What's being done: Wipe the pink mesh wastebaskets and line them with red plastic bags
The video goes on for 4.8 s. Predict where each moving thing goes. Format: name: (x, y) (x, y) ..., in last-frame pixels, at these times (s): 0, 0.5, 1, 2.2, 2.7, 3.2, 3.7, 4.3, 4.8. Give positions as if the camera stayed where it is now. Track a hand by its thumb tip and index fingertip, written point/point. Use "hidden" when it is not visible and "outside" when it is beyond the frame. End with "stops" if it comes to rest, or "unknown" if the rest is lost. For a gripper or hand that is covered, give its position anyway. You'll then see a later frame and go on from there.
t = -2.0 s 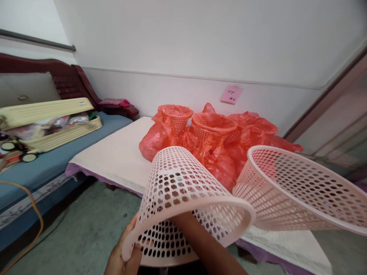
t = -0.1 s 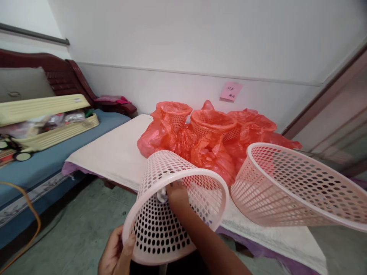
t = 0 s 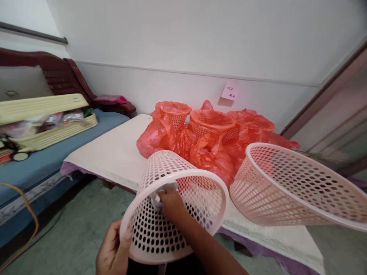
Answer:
pink mesh wastebasket: (172, 208) (167, 194) (173, 193) (174, 187) (168, 202) (179, 199) (174, 198) (171, 203) (137, 189)
brown and white striped cloth: (161, 196) (148, 228) (145, 220) (150, 216) (176, 200) (171, 191) (190, 178) (152, 202) hidden
left hand: (132, 226)/(131, 222) (123, 203)/(123, 204) (130, 214)/(130, 210) (139, 202)/(134, 203) (130, 203)/(128, 210) (146, 206)/(145, 213) (141, 206)/(139, 200) (131, 206)/(130, 200) (108, 209)/(107, 206)
right hand: (165, 202)/(162, 196) (152, 249)/(152, 240) (148, 240)/(143, 228) (151, 242)/(147, 230) (187, 206)/(185, 204) (173, 204)/(170, 199) (192, 170)/(189, 163) (150, 215)/(139, 208) unknown

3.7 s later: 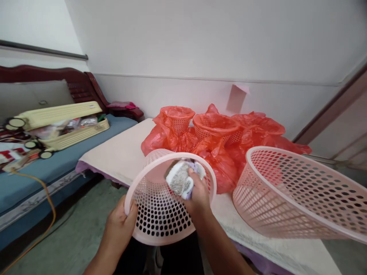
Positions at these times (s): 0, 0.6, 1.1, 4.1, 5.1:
pink mesh wastebasket: (169, 197) (165, 201) (136, 186) hidden (127, 190)
brown and white striped cloth: (183, 178) (146, 197) hidden (168, 189) (166, 192)
left hand: (137, 201)/(137, 197) (128, 201)/(128, 195) (109, 202)/(109, 200) unknown
right hand: (185, 170)/(185, 164) (143, 209)/(133, 202) unknown

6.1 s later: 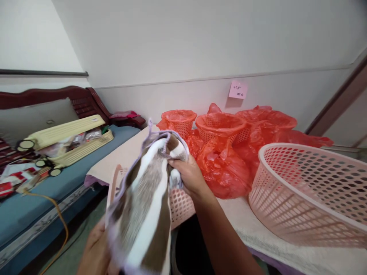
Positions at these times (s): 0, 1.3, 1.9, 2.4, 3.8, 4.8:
pink mesh wastebasket: (148, 205) (130, 224) (136, 221) (131, 222) (147, 206) (149, 201)
brown and white striped cloth: (146, 202) (146, 200) (100, 185) (119, 204) (131, 214) (129, 210)
left hand: (124, 212)/(123, 206) (105, 221)/(109, 214) (111, 218)/(116, 213) (101, 221)/(112, 214) (131, 229)/(123, 213) (110, 217)/(121, 214)
right hand: (170, 163)/(169, 153) (163, 175)/(163, 171) (110, 160)/(110, 152) (141, 163)/(141, 159) (138, 188)/(139, 177) (131, 232)/(124, 208)

